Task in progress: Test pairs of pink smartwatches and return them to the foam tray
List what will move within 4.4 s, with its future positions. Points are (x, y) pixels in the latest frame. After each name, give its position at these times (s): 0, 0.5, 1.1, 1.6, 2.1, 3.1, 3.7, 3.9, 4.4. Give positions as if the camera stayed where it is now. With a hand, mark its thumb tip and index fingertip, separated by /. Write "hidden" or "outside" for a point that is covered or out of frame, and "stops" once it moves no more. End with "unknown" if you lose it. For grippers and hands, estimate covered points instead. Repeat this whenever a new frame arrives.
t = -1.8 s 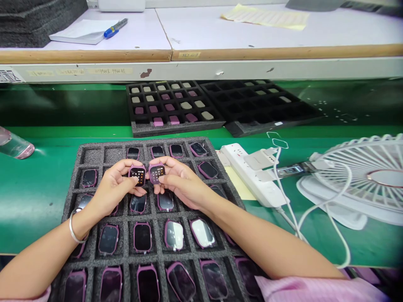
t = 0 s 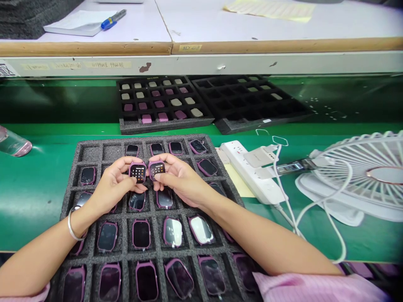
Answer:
left hand: (142, 179)/(141, 163) (143, 178)/(141, 162) (144, 181)/(142, 163) (145, 180)/(141, 162) (142, 173)/(137, 168) (137, 172)/(134, 163) (143, 174)/(136, 163) (143, 175)/(136, 163) (145, 180)/(137, 163)
right hand: (153, 179)/(150, 162) (154, 178)/(150, 161) (156, 183)/(152, 160) (157, 182)/(152, 160) (154, 167)/(150, 162) (155, 171)/(149, 162) (155, 177)/(149, 163) (155, 178)/(149, 163) (156, 181)/(149, 161)

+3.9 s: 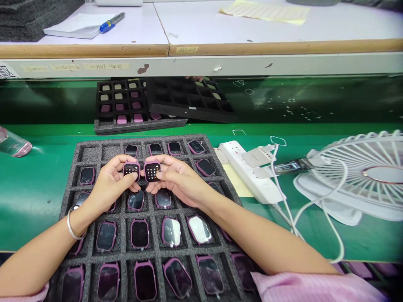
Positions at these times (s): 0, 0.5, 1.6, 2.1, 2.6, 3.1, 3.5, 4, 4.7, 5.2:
pink smartwatch: (131, 171) (133, 170) (135, 170) (121, 169) (123, 168) (114, 160) (117, 160) (114, 160) (125, 158) (127, 162)
pink smartwatch: (152, 172) (153, 170) (154, 169) (148, 169) (148, 169) (142, 167) (143, 164) (143, 165) (149, 159) (148, 164)
left hand: (142, 174)/(135, 163) (143, 179)/(136, 162) (141, 177)/(137, 161) (131, 172)/(130, 159) (130, 171)/(129, 154) (121, 164)/(120, 148) (122, 166)/(121, 151) (121, 164)/(121, 151) (133, 161)/(133, 147) (135, 164)/(136, 149)
right hand: (153, 177)/(147, 162) (154, 180)/(148, 161) (155, 176)/(148, 160) (148, 178)/(141, 159) (151, 178)/(142, 157) (143, 180)/(136, 155) (141, 178)/(138, 154) (144, 180)/(140, 156) (151, 165)/(143, 151) (151, 171)/(142, 155)

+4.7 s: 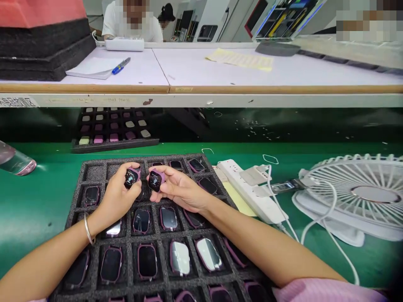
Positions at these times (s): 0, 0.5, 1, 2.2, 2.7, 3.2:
pink smartwatch: (132, 178) (134, 182) (141, 178) (145, 184) (145, 183) (147, 187)
left hand: (139, 181)/(139, 168) (141, 185)/(142, 170) (148, 182)/(141, 164) (149, 188)/(147, 176) (151, 188)/(147, 175) (147, 185)/(149, 177)
right hand: (160, 187)/(150, 172) (160, 193)/(149, 176) (162, 176)/(154, 164) (159, 189)/(154, 175) (160, 194)/(155, 174) (159, 184)/(156, 175)

